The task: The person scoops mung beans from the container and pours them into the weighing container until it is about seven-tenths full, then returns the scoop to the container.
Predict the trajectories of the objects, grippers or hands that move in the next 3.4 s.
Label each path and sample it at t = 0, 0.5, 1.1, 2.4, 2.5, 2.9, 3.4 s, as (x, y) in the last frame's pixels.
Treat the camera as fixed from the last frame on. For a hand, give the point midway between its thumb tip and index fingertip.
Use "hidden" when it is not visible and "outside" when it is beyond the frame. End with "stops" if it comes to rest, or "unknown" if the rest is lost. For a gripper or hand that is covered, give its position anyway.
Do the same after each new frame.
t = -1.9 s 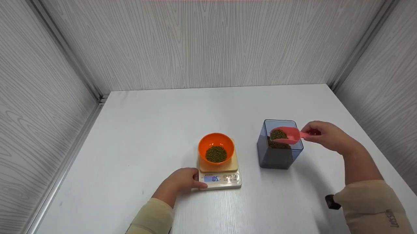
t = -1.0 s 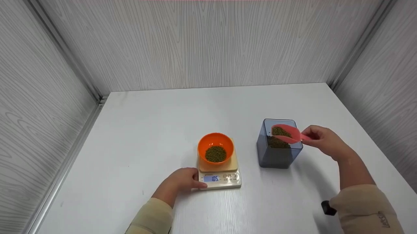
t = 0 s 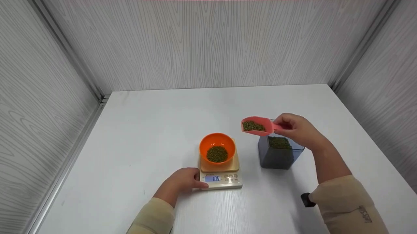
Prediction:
red plastic scoop: (261, 127) (240, 136) (239, 139) (235, 138) (233, 138) (232, 139) (235, 140)
right hand: (270, 127) (250, 133) (248, 135) (243, 134) stops

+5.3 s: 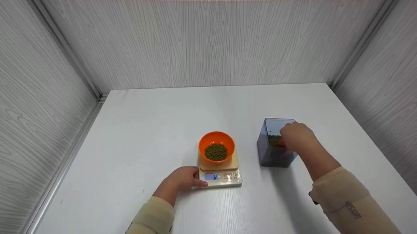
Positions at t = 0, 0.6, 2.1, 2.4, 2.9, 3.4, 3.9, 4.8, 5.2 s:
red plastic scoop: hidden (281, 143) (282, 138) (285, 138) (289, 137) (293, 135) (287, 128) (243, 137) (241, 136)

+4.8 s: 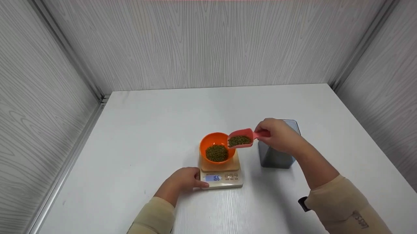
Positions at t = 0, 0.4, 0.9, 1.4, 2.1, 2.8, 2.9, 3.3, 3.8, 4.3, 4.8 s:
red plastic scoop: (244, 138) (242, 137) (242, 137) (239, 138) (268, 128) (286, 140) (285, 142) (282, 145) (277, 146) (277, 145) (280, 141)
right hand: (254, 134) (251, 133) (250, 134) (249, 134) (279, 124) (296, 134) (294, 135) (288, 137) (280, 140) (279, 142) (286, 136)

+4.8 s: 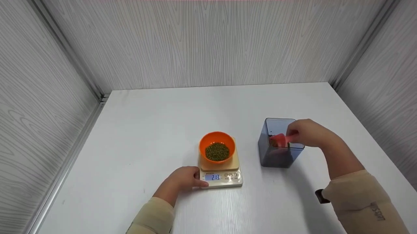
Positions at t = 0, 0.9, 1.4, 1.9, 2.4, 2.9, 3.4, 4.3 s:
red plastic scoop: (280, 140) (287, 137) (290, 136) (292, 134) (290, 128) (261, 130) (245, 136) (238, 138)
right hand: (286, 136) (298, 134) (301, 134) (300, 135) (299, 129) (272, 128) (254, 133) (247, 135)

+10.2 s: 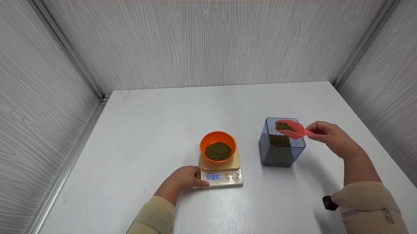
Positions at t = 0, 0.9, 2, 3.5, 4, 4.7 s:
red plastic scoop: (294, 129) (261, 127) (244, 136) (240, 133) (278, 120) hidden
right hand: (303, 130) (273, 126) (254, 131) (250, 130) (290, 117) (287, 130)

